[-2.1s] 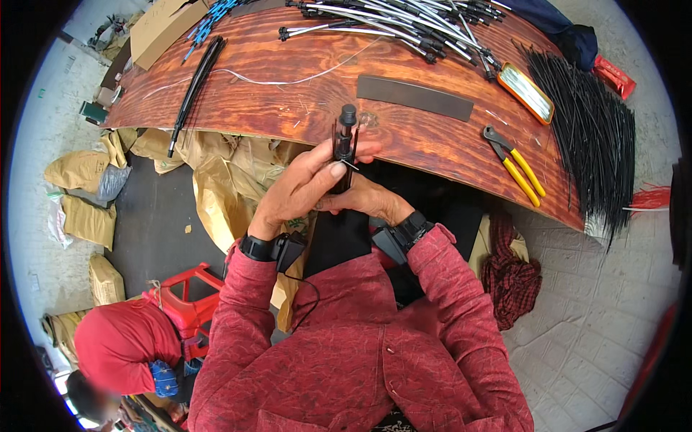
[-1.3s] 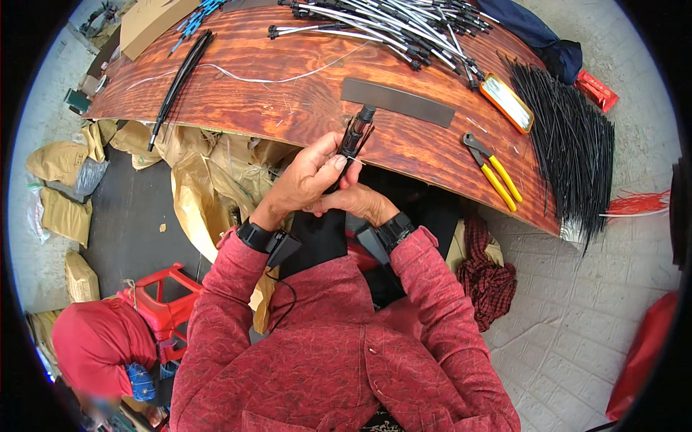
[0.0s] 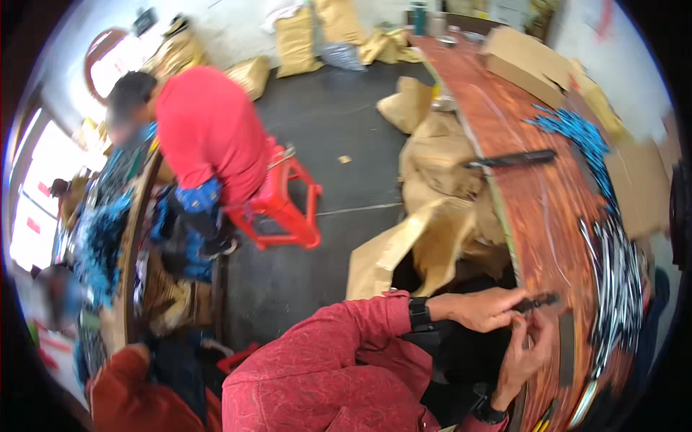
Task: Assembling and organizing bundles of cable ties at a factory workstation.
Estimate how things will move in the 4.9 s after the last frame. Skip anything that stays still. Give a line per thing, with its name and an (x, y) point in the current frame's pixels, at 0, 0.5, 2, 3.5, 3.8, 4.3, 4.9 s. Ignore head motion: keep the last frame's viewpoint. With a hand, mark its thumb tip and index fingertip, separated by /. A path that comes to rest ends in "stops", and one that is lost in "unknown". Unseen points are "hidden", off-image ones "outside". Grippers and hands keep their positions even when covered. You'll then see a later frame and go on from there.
black folded umbrella frame: (528, 306) (494, 282) (556, 376) (554, 368) (555, 357) (550, 368) (544, 372)
yellow-handled cutting pliers: (546, 417) hidden (546, 420) (522, 390) (518, 387) (506, 391) (495, 393)
left hand: (516, 317)/(527, 300) (501, 294)/(501, 282) (536, 365)/(541, 366) (532, 364)/(536, 359) (529, 355)/(533, 351) (530, 362)/(531, 357) (525, 360)/(525, 359)
right hand: (519, 320)/(530, 312) (508, 290)/(514, 286) (534, 428)/(543, 431) (511, 404)/(519, 401) (516, 399)/(514, 397) (486, 404)/(500, 399) (491, 403)/(472, 396)

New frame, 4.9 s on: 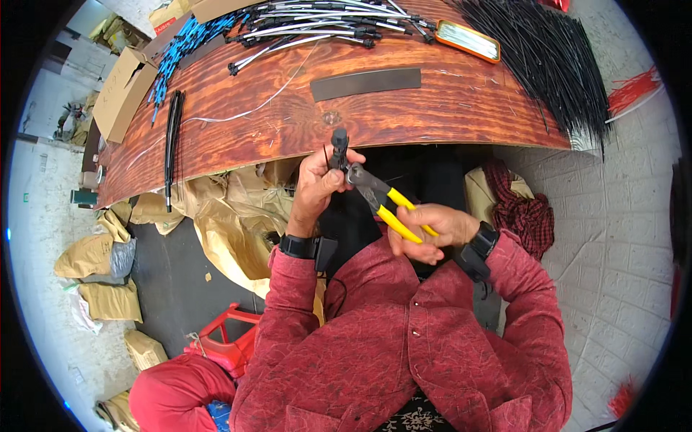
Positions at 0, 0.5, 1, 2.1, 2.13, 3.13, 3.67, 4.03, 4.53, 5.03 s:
black folded umbrella frame: (338, 158) (331, 147) (337, 149) (186, 134) (180, 135) (174, 149) stops
yellow-handled cutting pliers: (387, 203) (387, 178) (389, 184) (479, 112) (477, 112) (483, 114) (493, 107) stops
bundle of black cable ties: hidden hidden hidden hidden hidden hidden hidden hidden (541, 56) (535, 39)
left hand: (336, 171)/(355, 155) (336, 162)/(350, 147) (342, 163)/(355, 148) (202, 122)/(208, 111) (186, 122)/(192, 111) (155, 155)/(155, 151) (252, 101)/(259, 100) (377, 113)/(381, 112) (373, 112)/(376, 113) (370, 112)/(373, 113)
right hand: (397, 212)/(389, 229) (394, 205)/(399, 173) (389, 202)/(390, 212) (484, 130)/(495, 115) (482, 128)/(494, 113) (486, 128)/(494, 110) (511, 95)/(516, 89) (545, 46)/(556, 46) (527, 40)/(539, 42) (520, 24)/(532, 30)

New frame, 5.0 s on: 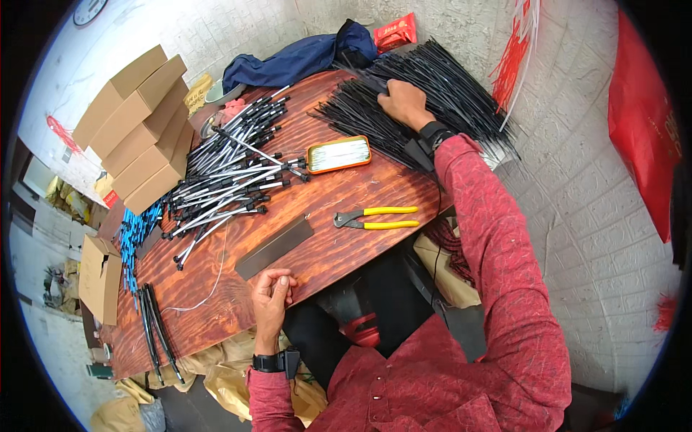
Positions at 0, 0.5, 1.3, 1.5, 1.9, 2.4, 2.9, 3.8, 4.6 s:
bundle of black cable ties: (398, 99) (397, 84) (237, 200) (215, 254) (213, 256) (218, 215) (230, 203) (255, 249) hidden
left hand: (284, 276)/(288, 273) (280, 276)/(281, 269) (200, 236)/(212, 192) (151, 249)/(178, 213) (139, 240)/(138, 194) (201, 217)/(215, 166) (248, 211)/(249, 179) (292, 241)/(287, 223) (420, 300)/(425, 278)
right hand: (378, 97)/(392, 92) (385, 85)/(396, 79) (289, 196)/(285, 177) (259, 255)/(255, 232) (236, 258)/(230, 237) (256, 242)/(250, 230) (263, 245)/(257, 227) (299, 86)/(217, 123) outside

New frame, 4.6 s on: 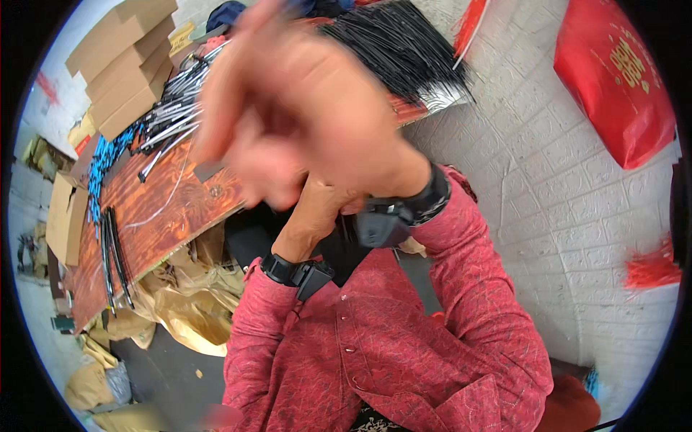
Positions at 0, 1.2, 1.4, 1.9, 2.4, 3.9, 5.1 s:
bundle of black cable ties: hidden (345, 173) (350, 183) (343, 191) (342, 191) (344, 202) (346, 184)
left hand: (363, 175)/(370, 162) (359, 230)/(373, 199) (354, 223)/(365, 191) (347, 210)/(353, 197) (342, 206)/(351, 191) (352, 210)/(357, 193) (349, 202)/(355, 182)
right hand: (251, 42)/(220, 169) (303, 346)/(314, 336) (293, 323)/(299, 328) (292, 317)/(297, 327) (291, 327)/(299, 333) (315, 325)/(320, 320) (324, 327)/(326, 330)

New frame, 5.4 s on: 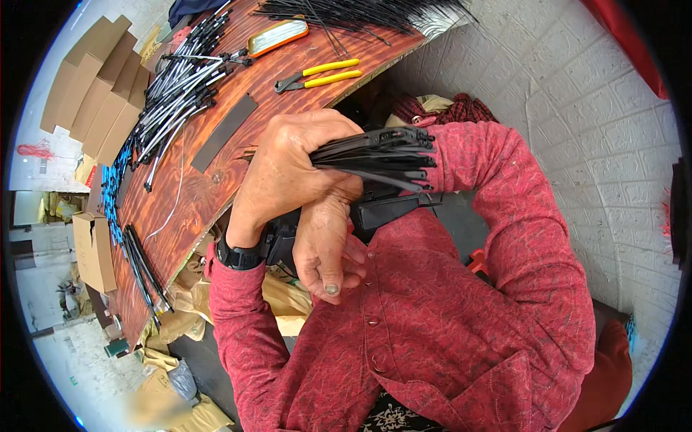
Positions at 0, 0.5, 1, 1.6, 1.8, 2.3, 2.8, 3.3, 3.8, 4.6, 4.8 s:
bundle of black cable ties: (341, 154) (340, 135) (336, 130) (337, 149) (341, 168) (338, 161) (319, 132) (256, 150) (348, 165) (238, 148) (235, 152)
left hand: (350, 167)/(355, 143) (346, 148)/(349, 123) (354, 153)/(348, 130) (342, 168)/(348, 143) (345, 177)/(351, 158) (347, 177)/(352, 158) (329, 164)/(328, 144) (290, 164)/(289, 159) (371, 196)/(375, 170) (226, 119)/(243, 118) (224, 127)/(242, 126)
right hand: (341, 298)/(345, 300) (345, 298)/(351, 298) (341, 291)/(345, 287) (340, 285)/(345, 282) (332, 278)/(336, 273) (323, 257)/(324, 252) (327, 247)/(326, 241) (299, 268)/(297, 256) (317, 327)/(316, 313) (293, 236)/(296, 239) (280, 219)/(287, 223)

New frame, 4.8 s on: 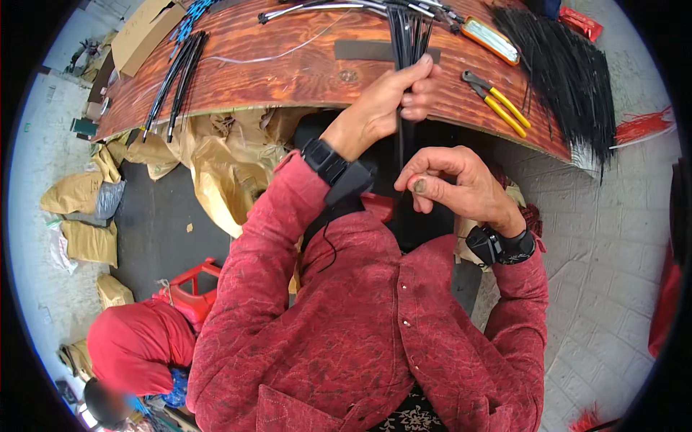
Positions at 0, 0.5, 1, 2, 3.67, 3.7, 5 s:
bundle of black cable ties: (407, 84) (386, 104) (386, 95) (415, 34) (406, 96) (402, 97) (428, 78)
left hand: (423, 59)/(436, 76) (398, 83)/(404, 106) (352, 38)/(364, 46) (346, 18)/(365, 12) (419, 135)/(416, 157) (418, 137)/(414, 160) (376, 134)/(372, 163)
right hand: (410, 183)/(403, 189) (439, 124)/(428, 127) (423, 114)/(427, 88) (492, 39)/(470, 37) (435, 158)/(424, 169) (429, 153)/(418, 167) (452, 142)/(437, 168)

